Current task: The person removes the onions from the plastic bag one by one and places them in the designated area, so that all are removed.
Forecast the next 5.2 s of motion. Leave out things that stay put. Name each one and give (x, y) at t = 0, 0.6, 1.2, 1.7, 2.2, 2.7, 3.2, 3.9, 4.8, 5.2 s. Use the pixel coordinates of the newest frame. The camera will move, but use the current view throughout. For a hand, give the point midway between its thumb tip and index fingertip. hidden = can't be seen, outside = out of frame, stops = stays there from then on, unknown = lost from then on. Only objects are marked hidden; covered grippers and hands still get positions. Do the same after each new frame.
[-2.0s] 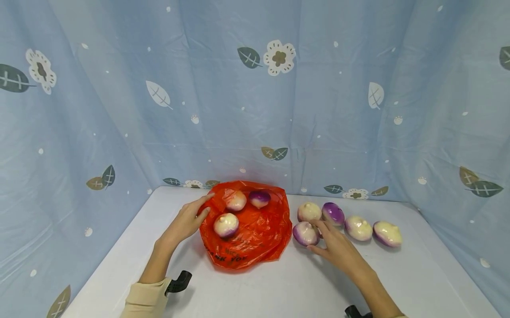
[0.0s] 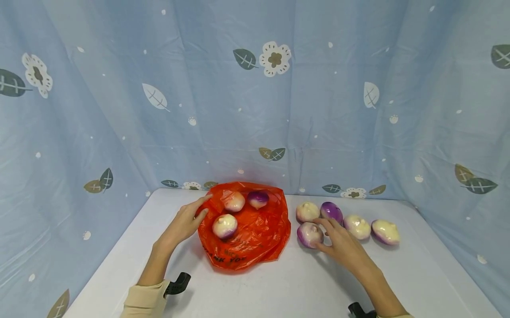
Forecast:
right hand: (312, 234) (313, 229) (310, 228) (299, 225) (279, 227) (262, 233) (251, 237) (236, 234) (221, 229) (222, 229)

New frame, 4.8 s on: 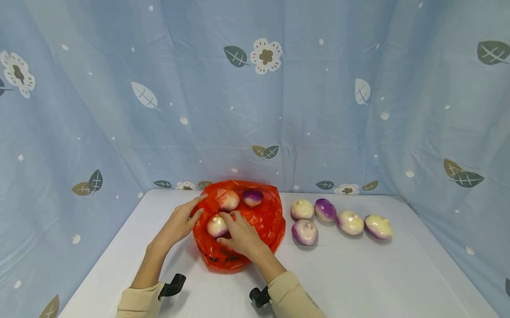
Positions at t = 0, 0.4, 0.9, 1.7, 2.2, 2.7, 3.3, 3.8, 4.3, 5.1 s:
cream onion with purple base: (218, 226) (219, 226) (218, 226) (223, 225) (229, 223) (244, 219) (276, 218) (302, 216) (318, 218) (332, 224)
right hand: (216, 229) (216, 228) (216, 229) (220, 227) (228, 225) (243, 223) (277, 222) (303, 223) (320, 222) (335, 227)

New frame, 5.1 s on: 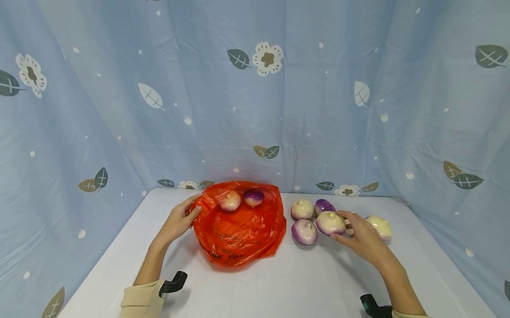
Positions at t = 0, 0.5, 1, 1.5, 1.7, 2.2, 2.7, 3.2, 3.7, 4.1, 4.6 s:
cream onion with purple base: (331, 223) (332, 230) (331, 233) stops
right hand: (334, 227) (336, 233) (335, 235) (333, 237) (334, 237) (336, 238) (336, 236) (336, 233) (335, 229) (330, 225) (314, 219)

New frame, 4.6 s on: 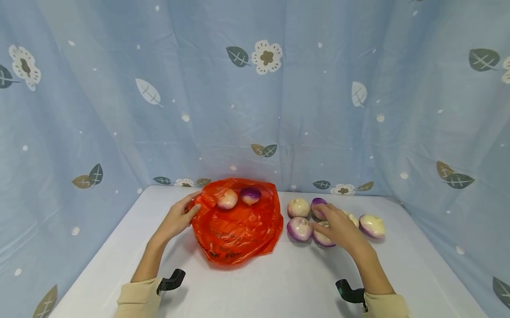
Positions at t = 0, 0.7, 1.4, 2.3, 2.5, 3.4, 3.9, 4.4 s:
right hand: (311, 217) (278, 211) (257, 210) (250, 206) (250, 203) stops

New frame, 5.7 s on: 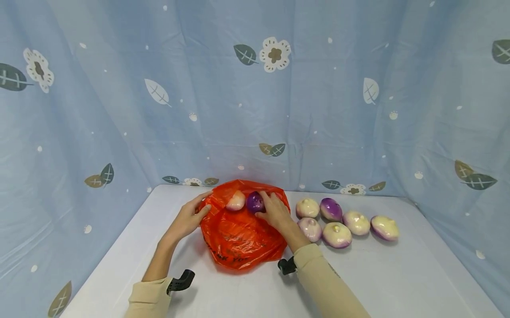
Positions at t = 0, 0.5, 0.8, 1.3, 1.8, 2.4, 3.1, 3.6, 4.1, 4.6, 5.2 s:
dark purple onion: (256, 202) (253, 200) (255, 202) (263, 208) (275, 215) (297, 221) (330, 222) (351, 226) (367, 230) (368, 238) (368, 239)
right hand: (254, 204) (251, 201) (252, 203) (260, 209) (273, 217) (296, 224) (330, 225) (353, 228) (368, 234) (369, 241) (368, 242)

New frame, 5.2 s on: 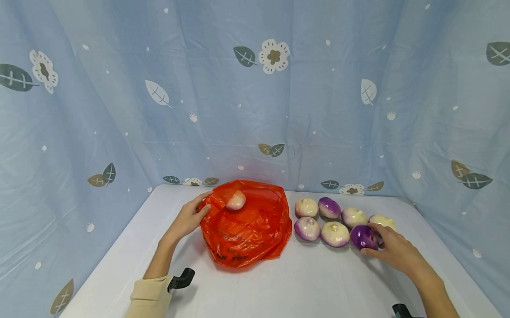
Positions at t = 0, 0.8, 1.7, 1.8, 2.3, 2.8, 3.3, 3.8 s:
right hand: (366, 240) (366, 238) (326, 215) (318, 213) (282, 218) (257, 219) (240, 216) (233, 208)

